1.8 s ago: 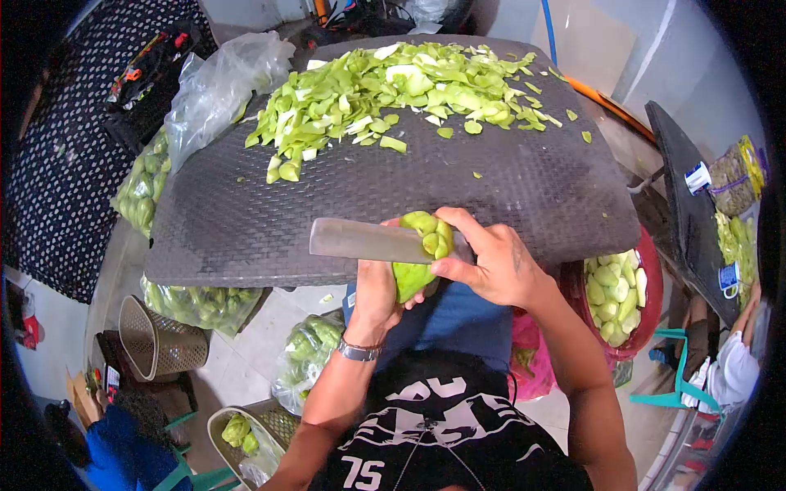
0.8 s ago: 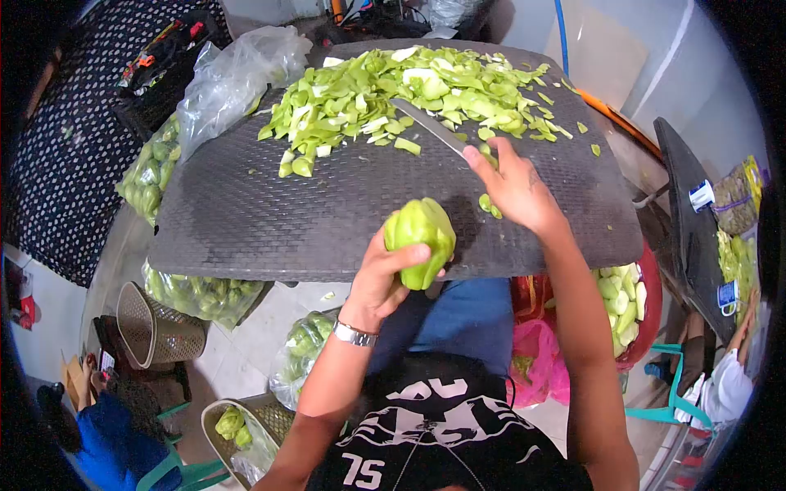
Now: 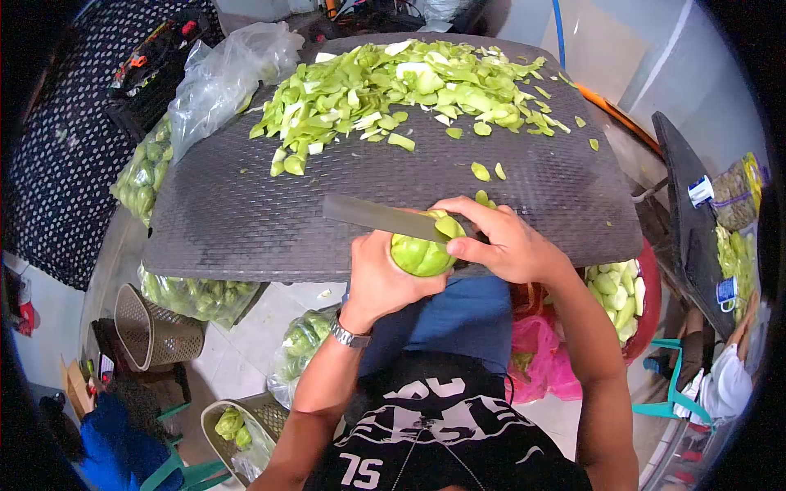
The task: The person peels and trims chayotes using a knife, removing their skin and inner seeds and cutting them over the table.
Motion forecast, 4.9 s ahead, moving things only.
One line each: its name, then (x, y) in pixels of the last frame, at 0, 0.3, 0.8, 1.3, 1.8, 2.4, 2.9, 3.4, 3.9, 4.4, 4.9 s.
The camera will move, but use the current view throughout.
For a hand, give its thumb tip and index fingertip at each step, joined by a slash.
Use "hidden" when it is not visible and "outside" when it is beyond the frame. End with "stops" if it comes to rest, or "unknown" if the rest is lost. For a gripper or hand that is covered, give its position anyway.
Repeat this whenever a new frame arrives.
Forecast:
green chayote: (424, 247) (422, 223) (419, 244) (425, 236) (421, 226) (431, 233) (435, 243) (392, 207) (383, 234) (385, 178) (403, 115)
broad-bladed knife with black handle: (415, 225) (442, 172) (415, 211) (410, 260) (427, 188) (451, 155) (419, 195) (446, 138) (450, 154) (438, 109) (437, 91)
left hand: (449, 267)/(425, 220) (453, 248)/(430, 207) (449, 273)/(424, 213) (453, 273)/(418, 216) (452, 252)/(409, 198) (454, 265)/(416, 203) (446, 271)/(419, 213) (339, 186)/(413, 190) (343, 197)/(405, 207) (341, 156)/(394, 150) (379, 89)/(414, 92)
right hand: (447, 247)/(440, 208) (457, 173)/(456, 197) (443, 247)/(460, 175) (436, 281)/(454, 215) (450, 220)/(469, 171) (472, 182)/(484, 172) (446, 225)/(456, 189) (479, 149)/(496, 156) (476, 149)/(485, 144) (455, 123)/(474, 120) (434, 111)/(462, 109)

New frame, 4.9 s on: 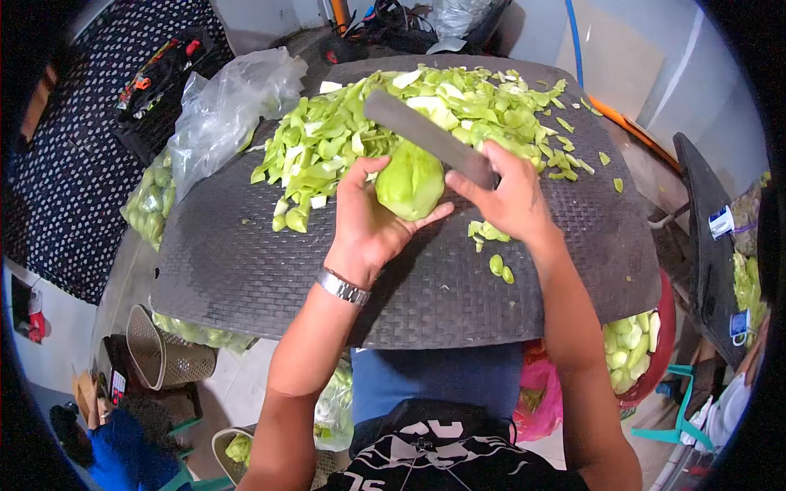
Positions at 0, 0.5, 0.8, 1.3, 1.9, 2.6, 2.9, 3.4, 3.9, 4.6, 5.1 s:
green chayote: (410, 182) (410, 183) (414, 183) (414, 209) (403, 185) (401, 191) (403, 186) (411, 185) (417, 213) (404, 182) (405, 189)
broad-bladed knife with black handle: (450, 150) (415, 215) (415, 213) (446, 178) (459, 151) (401, 227) (405, 217) (411, 203) (434, 182) (414, 207) (417, 205)
left hand: (381, 152)/(423, 150) (385, 156)/(423, 160) (389, 160)/(426, 161) (394, 166)/(434, 171) (387, 161)/(415, 168) (371, 165)/(406, 168) (374, 167)/(409, 172) (379, 164)/(417, 164) (383, 175)/(437, 177) (367, 161)/(403, 163) (374, 167)/(405, 167)
right hand: (446, 179)/(479, 169) (419, 244)/(454, 199) (418, 238)/(453, 201) (452, 202)/(479, 175) (474, 164)/(495, 208) (405, 248)/(445, 215) (408, 241)/(450, 211) (421, 226)/(458, 208) (440, 209)/(471, 186) (423, 229)/(458, 209) (422, 224)/(460, 200)

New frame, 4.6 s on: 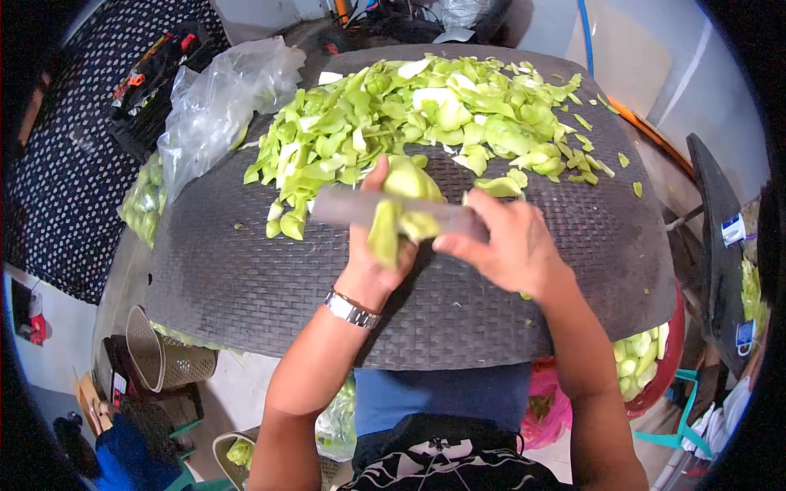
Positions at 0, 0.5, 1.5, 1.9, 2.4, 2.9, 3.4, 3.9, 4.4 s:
green chayote: (413, 187) (414, 194) (421, 206) (429, 217) (410, 194) (421, 211) (423, 199) (416, 201) (413, 197)
broad-bladed knife with black handle: (425, 217) (427, 214) (428, 210) (465, 153) (414, 233) (432, 197) (425, 216) (432, 197) (417, 233)
left hand: (370, 162)/(411, 164) (378, 170)/(414, 169) (385, 172)/(419, 171) (407, 177)/(447, 180) (384, 164)/(422, 170) (396, 177)/(432, 172) (385, 167)/(420, 167) (377, 167)/(412, 165) (385, 172)/(417, 170)
right hand: (435, 245)/(475, 219) (433, 237)/(476, 208) (437, 240)/(476, 207) (479, 185)/(512, 188) (428, 256)/(465, 220) (440, 233)/(480, 208) (439, 238)/(478, 209) (447, 227)/(483, 216) (423, 257)/(468, 217)

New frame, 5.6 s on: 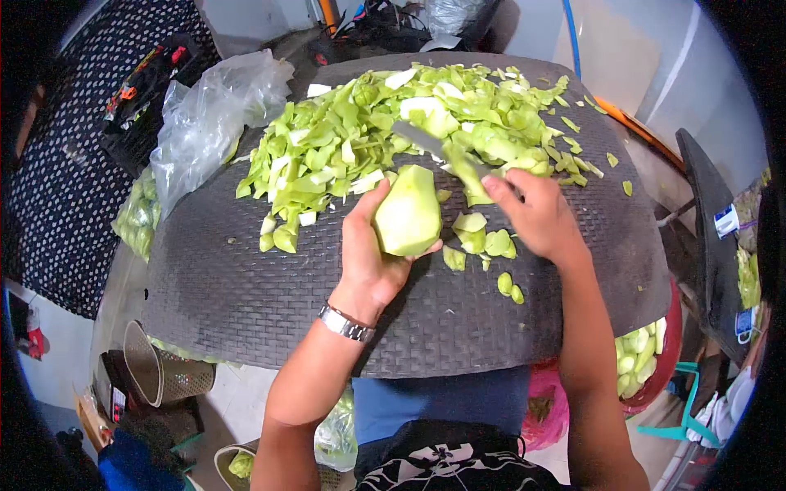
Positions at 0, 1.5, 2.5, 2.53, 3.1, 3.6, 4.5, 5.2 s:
broad-bladed knife with black handle: (458, 160) (404, 235) (473, 153) (471, 156) (403, 235) (412, 217) (465, 162) (454, 160)
left hand: (384, 178)/(417, 182) (375, 178)/(404, 184) (360, 170)/(417, 175) (361, 170)/(415, 175) (373, 176)/(408, 180) (379, 181)/(412, 178) (399, 181)/(439, 194) (380, 174)/(415, 183)
right hand: (484, 188)/(508, 196) (419, 260)/(448, 226) (487, 176)/(493, 206) (476, 188)/(486, 208) (416, 264)/(449, 223) (431, 248)/(456, 216) (483, 189)/(507, 199) (473, 190)/(496, 193)

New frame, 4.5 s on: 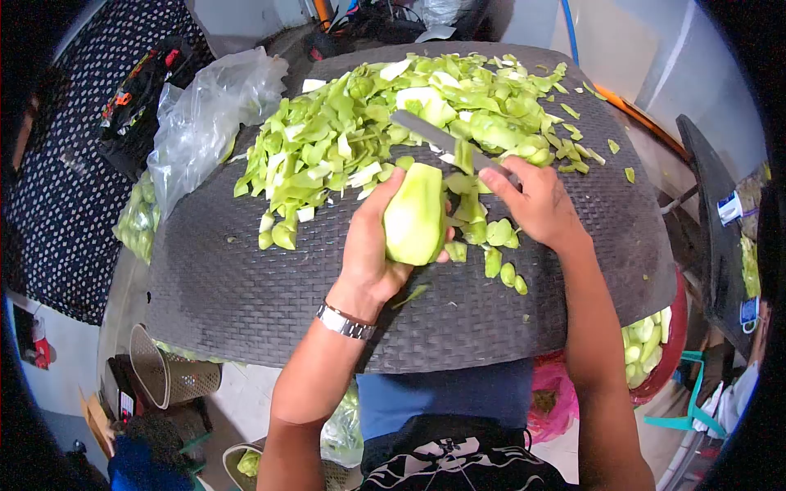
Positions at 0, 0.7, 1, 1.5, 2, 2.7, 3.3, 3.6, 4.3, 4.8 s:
green chayote: (415, 215) (406, 205) (395, 211) (399, 207) (404, 200) (398, 202) (400, 199) (408, 212) (394, 206) (416, 186)
broad-bladed knife with black handle: (463, 150) (451, 148) (446, 161) (398, 239) (405, 225) (459, 150) (402, 237) (421, 198) (461, 173) (431, 206)
left hand: (395, 171)/(437, 183) (376, 164)/(412, 173) (368, 167)/(402, 174) (370, 177)/(407, 184) (370, 169)/(414, 169) (365, 163)/(403, 166) (374, 176)/(406, 176) (385, 175)/(412, 177) (367, 176)/(401, 173) (440, 229)/(422, 187)
right hand: (483, 177)/(508, 187) (472, 178)/(496, 181) (463, 189)/(480, 233) (418, 266)/(446, 224) (426, 254)/(457, 220) (473, 183)/(497, 197) (415, 263)/(448, 221) (437, 236)/(469, 206) (482, 195)/(509, 195) (453, 227)/(476, 212)

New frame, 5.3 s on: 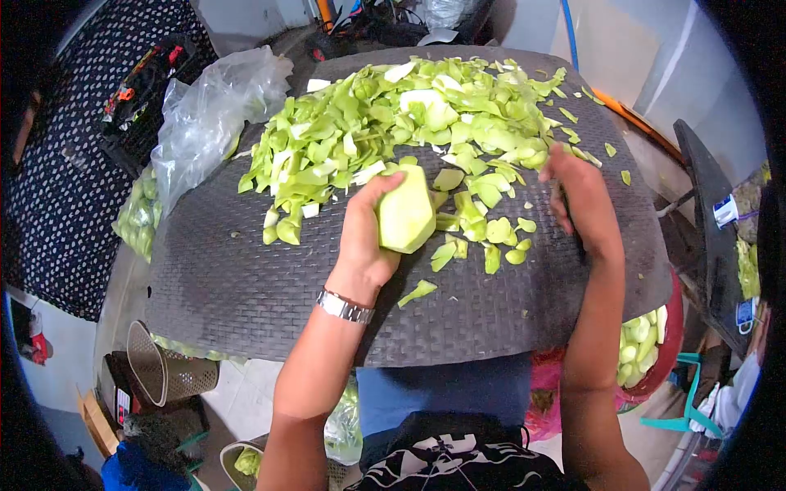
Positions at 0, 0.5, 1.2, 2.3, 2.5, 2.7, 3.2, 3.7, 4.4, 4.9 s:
green chayote: (405, 210) (401, 209) (430, 304) (431, 347) (439, 350) (442, 365) (446, 367) (463, 327) (476, 316) (487, 314)
broad-bladed knife with black handle: (545, 135) (532, 214) (439, 338) (444, 369) (451, 367) (432, 400) (428, 395) (456, 320) (484, 315) (496, 313)
left hand: (395, 172)/(415, 178) (367, 177)/(394, 175) (391, 270)/(422, 268) (400, 306)/(417, 309) (395, 309)/(413, 308) (427, 317)/(448, 321) (424, 322)/(442, 334) (303, 339)/(310, 281) (465, 340)/(484, 287) (478, 331)/(501, 283)
right hand: (549, 148)/(536, 190) (566, 194)/(503, 251) (448, 382)/(461, 319) (459, 411)/(459, 344) (464, 413)/(466, 344) (462, 428)/(482, 340) (455, 423)/(475, 338) (469, 369)/(485, 330) (492, 331)/(510, 319) (506, 330)/(527, 311)

